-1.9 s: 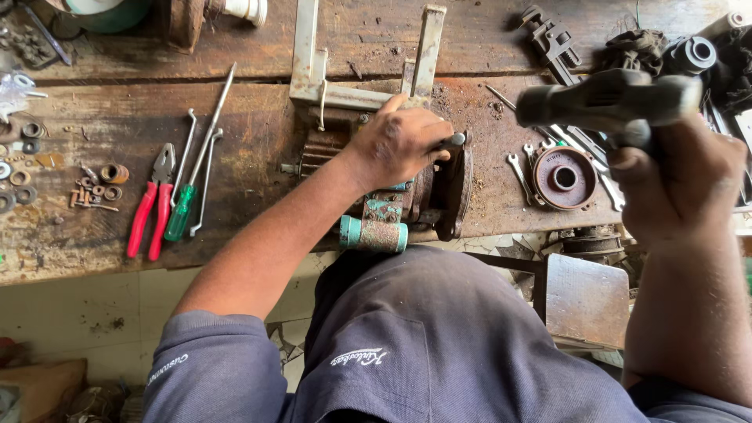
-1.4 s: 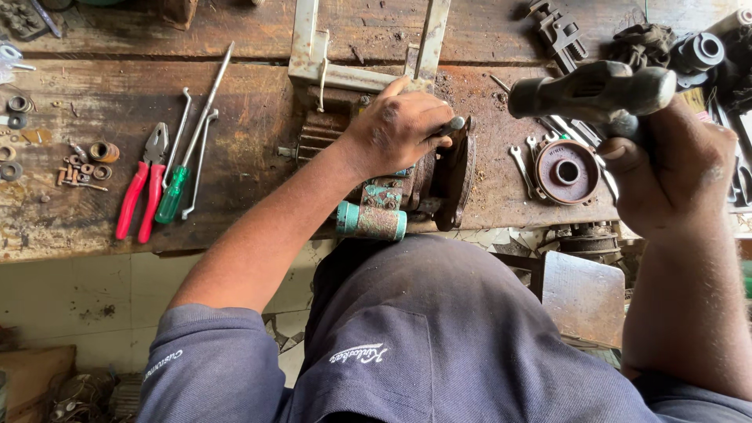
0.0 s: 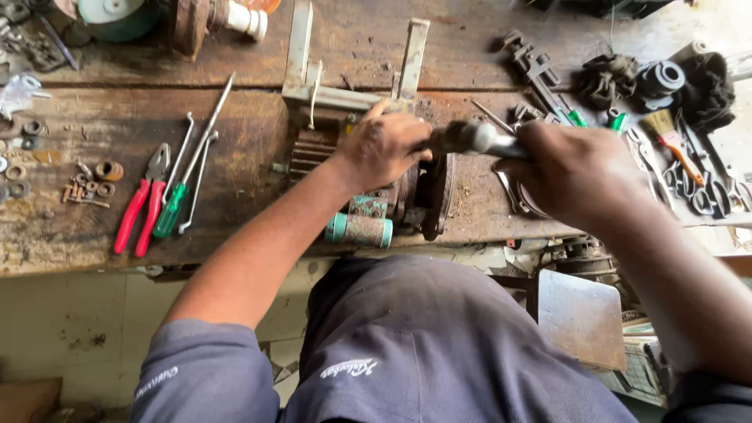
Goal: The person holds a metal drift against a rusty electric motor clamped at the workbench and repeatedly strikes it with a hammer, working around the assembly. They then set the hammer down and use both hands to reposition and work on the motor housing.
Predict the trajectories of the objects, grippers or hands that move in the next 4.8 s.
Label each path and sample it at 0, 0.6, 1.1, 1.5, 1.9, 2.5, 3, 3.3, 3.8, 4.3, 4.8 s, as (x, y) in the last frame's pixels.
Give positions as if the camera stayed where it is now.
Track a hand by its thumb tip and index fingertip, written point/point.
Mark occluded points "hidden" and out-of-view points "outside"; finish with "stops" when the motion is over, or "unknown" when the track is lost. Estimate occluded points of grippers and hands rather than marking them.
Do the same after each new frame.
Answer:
ball-peen hammer: (491, 141) (650, 102) (570, 124) (550, 155) (536, 184) (457, 63) (463, 59) (461, 60) (457, 64) (454, 64) (507, 33)
metal drift rod: (423, 145) (415, 142) (407, 136) (415, 109) (431, 127) (434, 120) (437, 118) (437, 122) (436, 121) (434, 115) (438, 114)
left hand: (434, 153)/(421, 140) (432, 151)/(422, 135) (430, 144)/(416, 133) (421, 138)/(401, 133) (429, 156)/(431, 132) (425, 153)/(432, 132) (429, 146)/(435, 129) (429, 152)/(434, 131) (436, 145)/(429, 126) (440, 137)/(428, 119) (444, 135)/(430, 122)
right hand: (519, 171)/(545, 164) (660, 149)/(648, 106) (575, 149)/(580, 122) (558, 175)/(548, 171) (538, 200)/(530, 199) (436, 103)/(456, 63) (440, 96)/(462, 62) (442, 98)/(460, 70) (440, 101)/(455, 77) (436, 96)/(453, 71) (495, 64)/(499, 41)

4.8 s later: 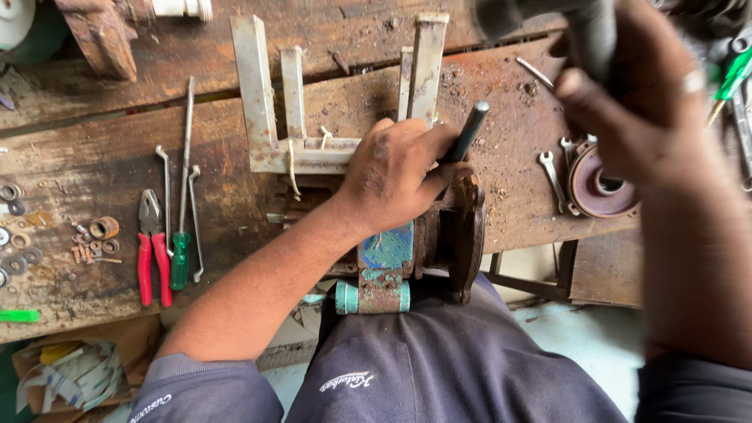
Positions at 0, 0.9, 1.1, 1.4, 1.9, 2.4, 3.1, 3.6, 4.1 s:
ball-peen hammer: (585, 24) (599, 86) (610, 16) outside outside (624, 56) (601, 82) (575, 36) outside
left hand: (473, 171)/(454, 147) (474, 169)/(454, 139) (463, 160)/(443, 153) (455, 160)/(438, 155) (461, 172)/(445, 157) (458, 164)/(451, 134) (461, 166)/(458, 129) (464, 161)/(457, 129) (461, 165)/(450, 144)
right hand: (557, 82)/(568, 30) (593, 136)/(594, 113) (629, 47)/(606, 57) (578, 34)/(562, 9) outside (642, 91)/(623, 67) (615, 115)/(606, 98) (605, 70)/(597, 36) outside

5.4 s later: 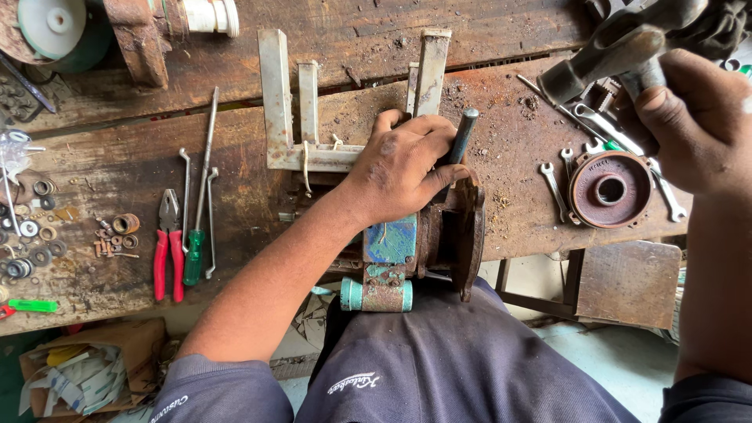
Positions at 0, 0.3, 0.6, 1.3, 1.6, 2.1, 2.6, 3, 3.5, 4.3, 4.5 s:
ball-peen hammer: (632, 65) (620, 73) (618, 78) (603, 79) (540, 50) (572, 38) outside outside outside (665, 152) (668, 160)
metal drift rod: (461, 140) (464, 139) (465, 134) (469, 135) (469, 134) (467, 139) (469, 140) (471, 143) (457, 136) (460, 166) (462, 166)
left hand: (465, 175)/(454, 158) (467, 173)/(461, 150) (466, 171)/(461, 144) (472, 170)/(464, 145) (474, 174)/(466, 150) (470, 170)/(473, 137) (471, 170)/(469, 144) (472, 173)/(470, 146) (465, 168)/(454, 156) (467, 188)/(459, 161) (467, 190)/(458, 165)
right hand: (646, 97)/(626, 88) (637, 109)/(614, 90) (634, 110)/(620, 101) (621, 110)/(625, 104) (591, 98)/(605, 69) (645, 74)/(633, 45) outside (680, 7)/(660, 14) outside/(726, 42) (663, 204)/(632, 187) (665, 215)/(636, 194)

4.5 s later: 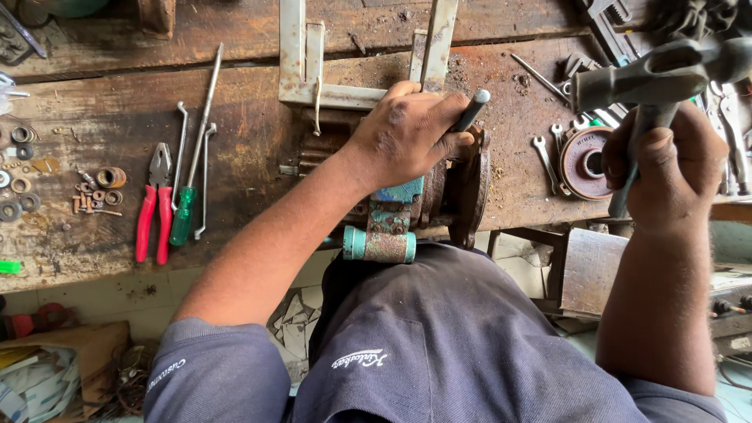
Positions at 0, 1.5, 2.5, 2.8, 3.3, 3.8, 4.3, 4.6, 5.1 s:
ball-peen hammer: (660, 96) outside (629, 67) (620, 68) (605, 3) (568, 80) (687, 83) (651, 94) (620, 102)
metal drift rod: (468, 115) (479, 93) (476, 102) (478, 104) (480, 102) (471, 112) (475, 115) (479, 122) (482, 118)
left hand: (471, 140)/(464, 113) (475, 122)/(467, 103) (479, 130)/(458, 118) (479, 132)/(461, 120) (481, 120)/(465, 116) (471, 136)/(458, 129) (470, 139)/(466, 120) (472, 144)/(477, 118) (474, 145)/(475, 118)
right hand: (661, 142)/(629, 139) outside (638, 105)/(643, 94) (626, 106)/(638, 101) (619, 58)/(634, 37) (600, 101)/(628, 70) (701, 138)/(678, 96) (658, 144)/(656, 111) (638, 135)/(646, 98)

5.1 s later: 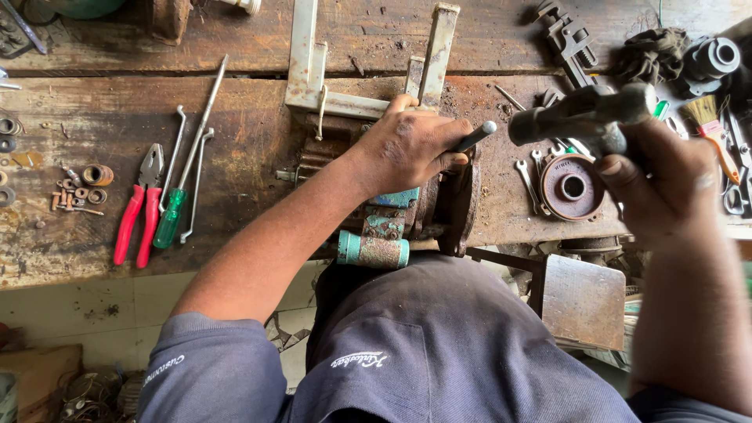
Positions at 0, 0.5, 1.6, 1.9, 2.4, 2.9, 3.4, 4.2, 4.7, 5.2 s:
ball-peen hammer: (595, 127) (743, 48) (671, 82) outside outside (641, 131) (660, 138) (718, 137) (512, 169) (502, 146)
metal drift rod: (472, 139) (475, 139) (477, 139) (476, 138) (478, 138) (475, 150) (472, 149) (435, 100) (460, 167) (448, 181)
left hand: (464, 163)/(465, 138) (467, 159)/(465, 142) (465, 157)/(464, 141) (466, 157)/(464, 142) (468, 159)/(470, 138) (465, 168)/(470, 148) (462, 165)/(463, 146) (453, 131)/(446, 123) (466, 202)/(446, 183) (449, 203)/(451, 193)
right hand: (611, 154)/(615, 125) (713, 114)/(681, 104) (616, 138)/(622, 120) (749, 134)/(723, 116) outside/(730, 151) (635, 170)/(633, 154) (634, 176)/(637, 148) (698, 197)/(677, 160) (496, 207)/(504, 177) (509, 235)/(509, 216)

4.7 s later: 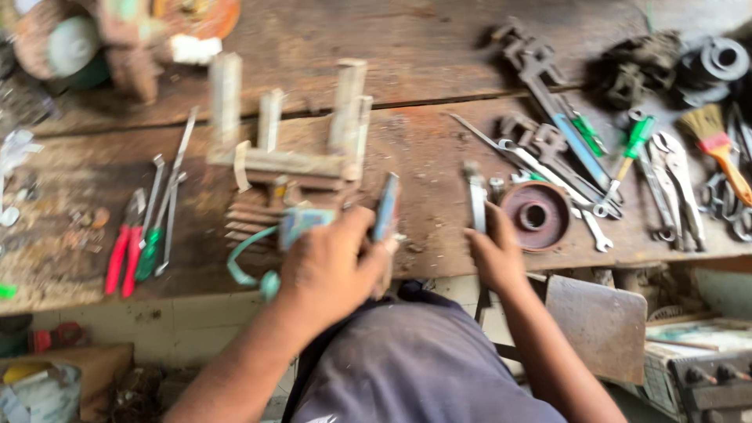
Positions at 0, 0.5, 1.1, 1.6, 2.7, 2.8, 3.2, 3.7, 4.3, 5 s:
ball-peen hammer: (477, 197) (457, 178) stops
metal drift rod: (385, 209) (418, 207) (447, 220) stops
rusty electric motor with metal stand: (303, 211) (303, 211) (303, 211) (309, 224) (312, 221) (314, 219) (320, 222) (326, 226) stops
small open-ended spanner: (481, 217) (480, 215) (475, 210) (485, 240) (443, 202) (405, 197) (374, 179) (381, 187) (381, 191) (366, 216)
left hand: (388, 245)/(372, 225) (419, 230)/(422, 220) (365, 228)/(353, 202) (319, 216)/(313, 195) (322, 211)/(318, 190) (329, 203)/(329, 180) (346, 206)/(351, 176) (350, 215)/(353, 178) (353, 210)/(354, 174) (356, 205)/(356, 172)
right hand: (468, 234)/(480, 202) (478, 264)/(479, 244) (473, 271)/(473, 238) (483, 288)/(484, 259) (454, 232)/(463, 209) (417, 219)/(425, 203) (405, 176)/(410, 177) (407, 175)/(412, 189) (407, 187)/(414, 186) (395, 241)/(395, 232)

